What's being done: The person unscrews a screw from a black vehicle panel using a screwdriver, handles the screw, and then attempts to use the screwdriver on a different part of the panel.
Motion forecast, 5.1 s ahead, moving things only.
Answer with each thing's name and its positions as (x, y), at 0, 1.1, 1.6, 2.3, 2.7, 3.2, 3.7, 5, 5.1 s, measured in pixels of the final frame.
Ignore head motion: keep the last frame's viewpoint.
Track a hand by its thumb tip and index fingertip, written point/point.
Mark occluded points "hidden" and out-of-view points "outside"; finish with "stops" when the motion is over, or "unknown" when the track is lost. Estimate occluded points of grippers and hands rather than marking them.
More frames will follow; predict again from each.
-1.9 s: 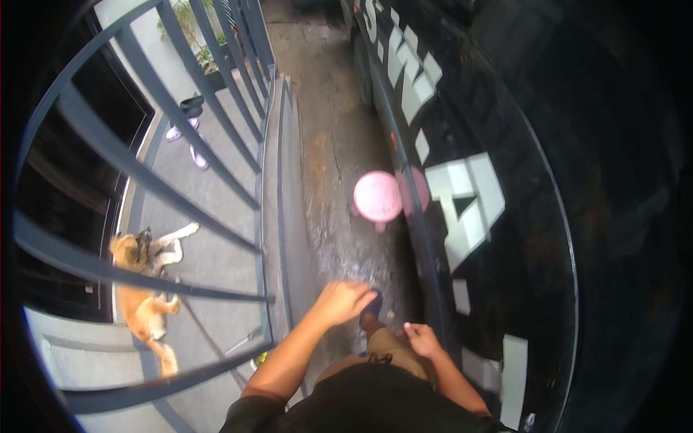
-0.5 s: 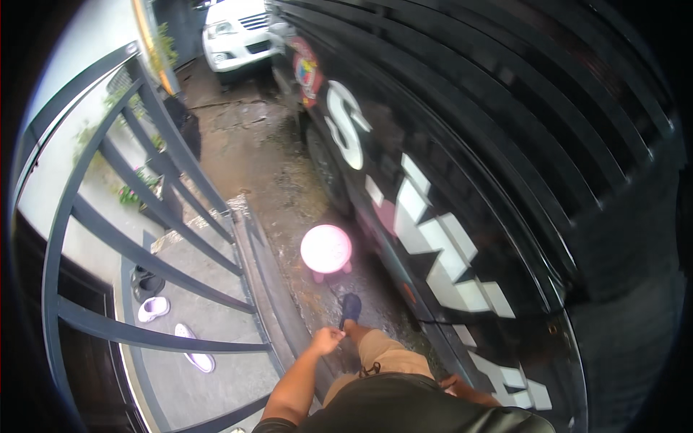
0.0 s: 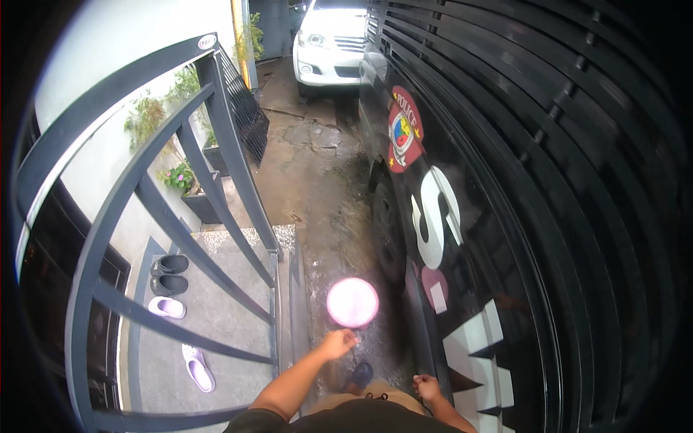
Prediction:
pink plastic stool: (352, 302) (350, 292) (335, 251) (335, 251) (335, 251) (335, 251) (335, 251) hidden hidden
left hand: (357, 341)/(352, 338) (330, 286)/(325, 288) (321, 270)/(316, 277) (288, 256)/(283, 263) (286, 253)/(283, 263) (290, 255)/(291, 266) (277, 198)/(276, 206) (361, 252)/(370, 255) (363, 261)/(371, 263)
right hand: (414, 380)/(413, 383) (405, 348)/(404, 355) (414, 363)/(414, 360) (354, 170)/(355, 175) (364, 200)/(366, 206) (366, 172)/(367, 177) (382, 191)/(385, 195) (302, 241)/(300, 245) (311, 252)/(306, 259)

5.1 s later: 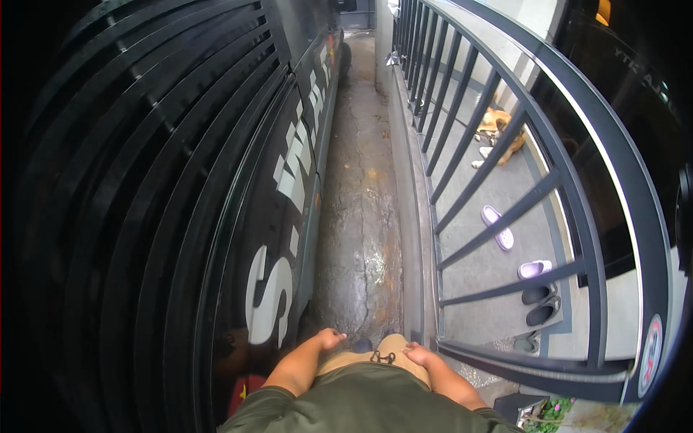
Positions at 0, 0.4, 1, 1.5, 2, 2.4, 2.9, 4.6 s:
left hand: (346, 336)/(337, 337) (326, 311)/(326, 320) (326, 235)/(326, 243) (322, 206)/(322, 211) (325, 204)/(325, 211) (322, 198)/(322, 205) (334, 179)/(332, 189) (341, 165)/(340, 174)
right hand: (401, 350)/(406, 349) (403, 275)/(412, 278) (384, 170)/(392, 176) (391, 138)/(401, 134) (403, 130)/(417, 130) (397, 134)/(409, 130) (415, 141)/(419, 142) (398, 107)/(402, 108)

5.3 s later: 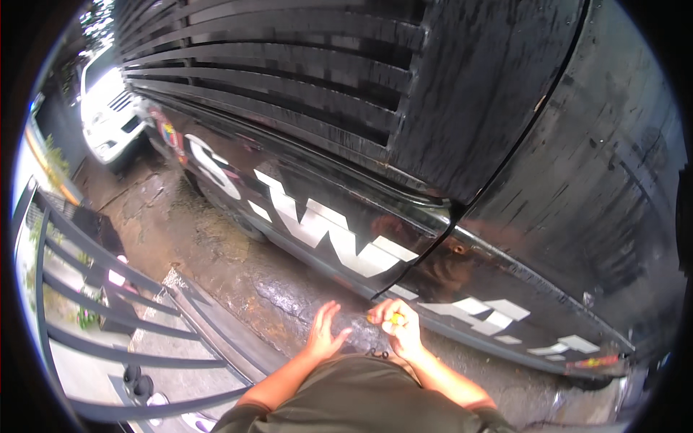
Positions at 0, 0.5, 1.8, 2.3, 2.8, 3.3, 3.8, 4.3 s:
yellow-handled screwdriver: (396, 319) (446, 257) (386, 264) (372, 309) (372, 313) (424, 293) (406, 322) (421, 338)
left hand: (349, 330)/(340, 311) (395, 340)/(396, 318) (423, 261)/(408, 280) (323, 394)/(365, 387) (333, 384)/(350, 389) (367, 345)/(396, 352) (404, 334)/(380, 313) (416, 325)/(400, 316)
right hand: (385, 325)/(387, 323) (472, 399)/(454, 370) (362, 403)/(337, 374) (298, 376)/(303, 350) (313, 354)/(312, 342) (335, 407)/(345, 379) (308, 401)/(328, 381) (348, 394)/(380, 392)

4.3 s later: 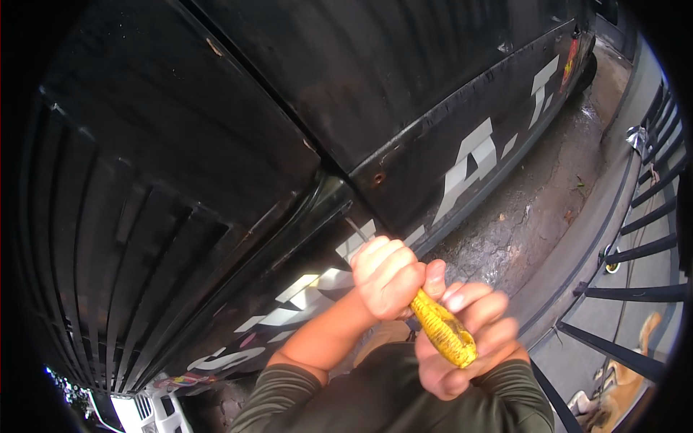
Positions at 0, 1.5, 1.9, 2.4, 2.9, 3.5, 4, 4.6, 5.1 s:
yellow-handled screwdriver: (420, 303) (447, 277) (439, 278) (445, 272) (429, 293) (424, 301) (428, 301) (428, 298) (433, 292)
left hand: (432, 261)/(415, 274) (440, 280)/(434, 268) (448, 278)/(438, 271) (385, 233)/(401, 233) (382, 237)/(398, 234) (380, 235)/(393, 230) (374, 231)/(389, 207) (375, 223)/(390, 213) (375, 221)/(389, 213)
right hand: (460, 376)/(480, 338) (462, 303)/(467, 271) (463, 308)/(461, 288) (459, 302)/(460, 269) (452, 323)/(455, 291) (465, 331)/(432, 332) (474, 323)/(432, 333) (479, 319)/(465, 313) (450, 328)/(466, 311)

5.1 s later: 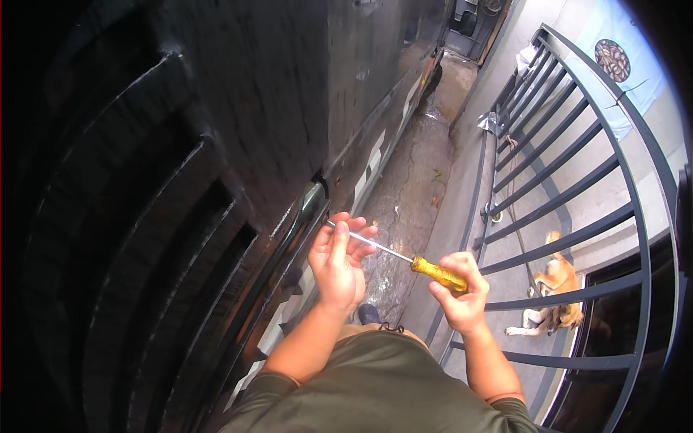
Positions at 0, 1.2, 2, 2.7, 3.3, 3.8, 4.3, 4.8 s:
yellow-handled screwdriver: (413, 262) (402, 267) (412, 264) (405, 266) (401, 265) (399, 260) (393, 263) (395, 265)
left hand: (338, 226)/(346, 217) (333, 228)/(342, 226) (334, 228)/(342, 220) (325, 227)/(335, 217) (320, 226)/(332, 217) (315, 224)/(327, 214) (312, 225)/(319, 215) (316, 226)/(323, 220)
right hand: (435, 284)/(443, 262) (426, 282)/(423, 275) (443, 289)/(439, 271) (434, 284)/(437, 267) (428, 283)/(429, 269) (430, 285)/(432, 271) (428, 284)/(429, 271) (425, 294)/(431, 275)

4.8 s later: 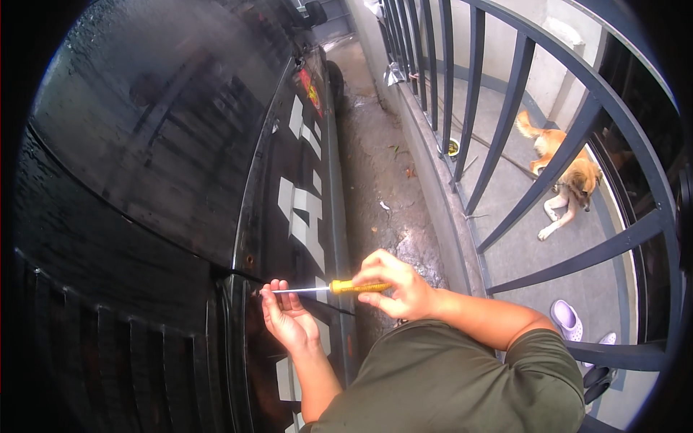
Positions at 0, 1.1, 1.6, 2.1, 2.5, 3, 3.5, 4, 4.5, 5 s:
yellow-handled screwdriver: (330, 287) (338, 291) (338, 288) (337, 289) (337, 294) (338, 298) (337, 295) (336, 290) (340, 289) (362, 250)
right hand: (362, 298)/(355, 279) (369, 282)/(357, 298) (372, 296)/(354, 274) (363, 301)/(351, 285) (368, 302)/(355, 299) (365, 312)/(349, 298) (364, 310)/(347, 287) (373, 298)/(346, 279) (366, 301)/(360, 286) (356, 267)/(366, 263)

